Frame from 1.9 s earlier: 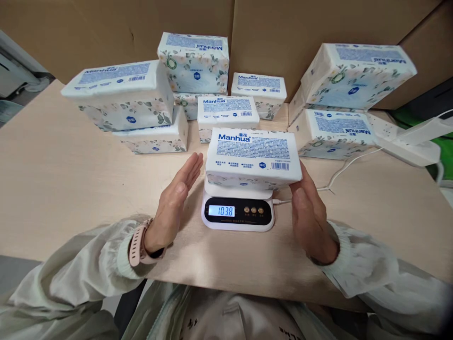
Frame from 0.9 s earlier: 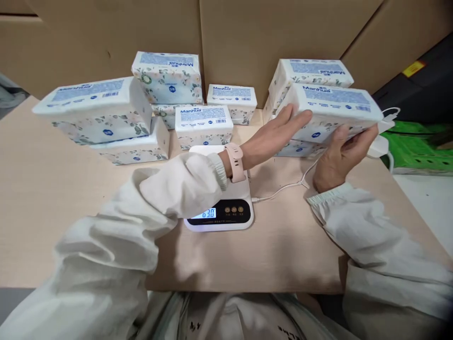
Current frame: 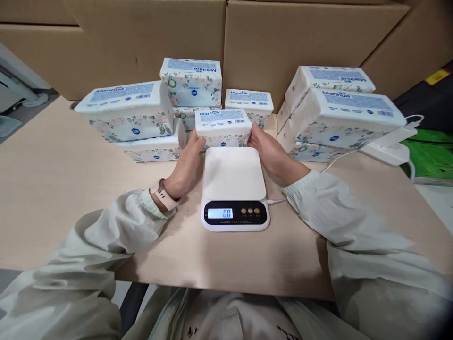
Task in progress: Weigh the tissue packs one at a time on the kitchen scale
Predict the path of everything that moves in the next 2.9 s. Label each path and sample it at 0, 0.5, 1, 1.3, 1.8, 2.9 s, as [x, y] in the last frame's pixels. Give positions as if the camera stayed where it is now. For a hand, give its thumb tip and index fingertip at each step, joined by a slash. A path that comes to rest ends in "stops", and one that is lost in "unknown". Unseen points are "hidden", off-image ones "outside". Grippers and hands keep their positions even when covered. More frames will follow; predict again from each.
Manhua tissue pack: [223, 128] [241, 139] [241, 155] [241, 155] [241, 155] [305, 144]
left hand: [209, 135]/[218, 122] [213, 176]/[218, 137] [190, 185]/[197, 154] [190, 187]/[197, 156] [192, 187]/[199, 157] [265, 202]/[279, 144]
right hand: [256, 115]/[233, 123] [282, 166]/[270, 134] [281, 193]/[283, 158] [281, 193]/[280, 159] [282, 191]/[281, 159] [338, 174]/[334, 151]

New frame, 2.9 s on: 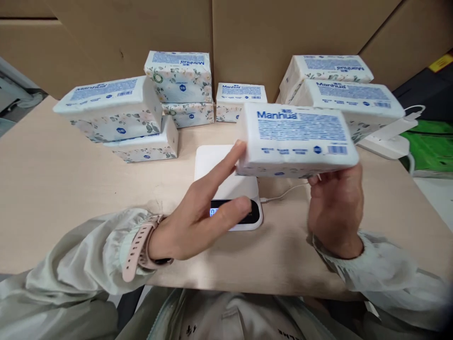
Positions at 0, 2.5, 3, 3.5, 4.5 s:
Manhua tissue pack: [296, 141] [233, 125] stops
Manhua tissue pack: [240, 99] [240, 99] hidden hidden [229, 161]
right hand: [329, 171]/[326, 146] [263, 94]/[262, 90] unknown

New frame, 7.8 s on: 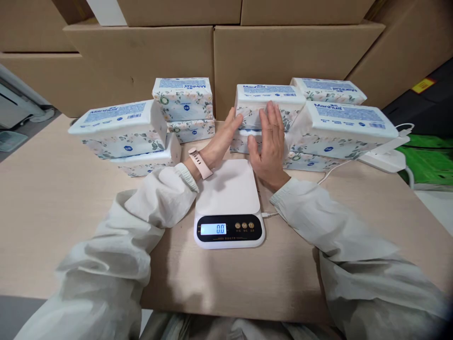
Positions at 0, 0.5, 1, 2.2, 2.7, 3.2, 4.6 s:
Manhua tissue pack: [120, 129] [120, 129] [166, 138] [229, 178] stops
right hand: [250, 138]/[254, 107] [179, 111]/[172, 117] [221, 151]/[205, 127] [275, 212]/[283, 176] [276, 210]/[281, 174] [280, 209]/[280, 174] [272, 208]/[270, 175]

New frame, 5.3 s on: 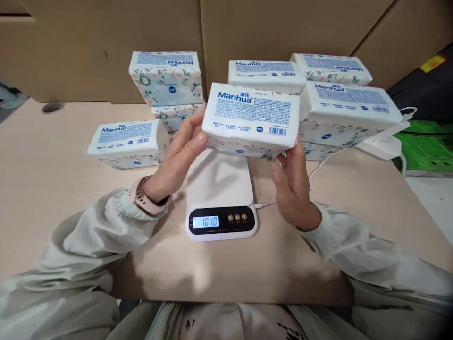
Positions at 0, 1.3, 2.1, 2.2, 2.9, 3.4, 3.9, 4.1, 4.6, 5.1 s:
Manhua tissue pack: [251, 121] [358, 64] stops
Manhua tissue pack: [130, 144] [134, 146] [217, 169] [218, 168] [219, 168] [219, 168] [217, 168] [202, 156] [169, 134] [166, 133]
left hand: [205, 134]/[218, 116] [98, 136]/[119, 135] [174, 169]/[198, 144] [165, 172]/[185, 145] [140, 188]/[162, 158] [145, 187]/[166, 161] [159, 185]/[177, 164] [161, 176]/[176, 151] [150, 143]/[155, 131] [111, 53]/[141, 61]
right hand: [271, 171]/[289, 127] [184, 135]/[179, 136] [264, 188]/[250, 153] [276, 182]/[262, 151] [278, 195]/[274, 165] [277, 195]/[272, 165] [266, 193]/[263, 161] [243, 179]/[233, 142] [198, 117]/[188, 123] [188, 48]/[194, 55]

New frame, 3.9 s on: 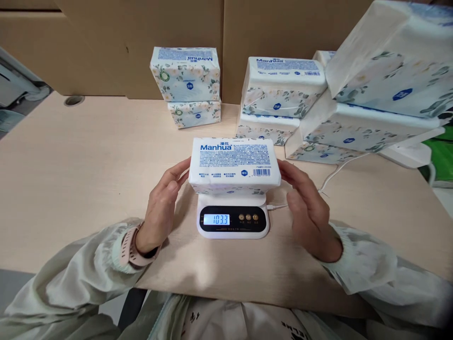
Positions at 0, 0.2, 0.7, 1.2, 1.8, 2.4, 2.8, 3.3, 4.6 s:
Manhua tissue pack: [234, 166] [222, 152] [188, 129] stops
Manhua tissue pack: [185, 75] [185, 75] [185, 75] [182, 74] [228, 157] [239, 158] [239, 158] [239, 158] hidden
left hand: [176, 179]/[193, 160] [179, 170]/[194, 147] [167, 138]/[170, 125] [134, 46]/[161, 54] [193, 198]/[195, 146] [177, 191]/[182, 155] [176, 189]/[186, 157] [175, 188]/[189, 159] [93, 63]/[161, 96]
right hand: [283, 194]/[282, 161] [261, 178]/[252, 140] [216, 113]/[203, 119] [210, 42]/[213, 50] [270, 203]/[274, 156] [283, 204]/[295, 166] [284, 203]/[293, 167] [288, 202]/[290, 167] unknown

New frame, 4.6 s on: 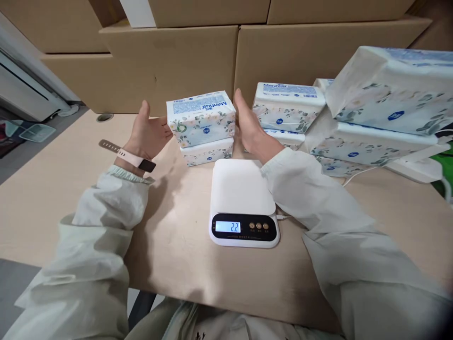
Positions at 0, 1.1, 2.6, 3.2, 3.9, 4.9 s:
Manhua tissue pack: hidden [244, 166] [242, 188] [242, 177] [248, 175] [248, 175]
left hand: [133, 90]/[181, 114] [153, 200]/[205, 161] unknown

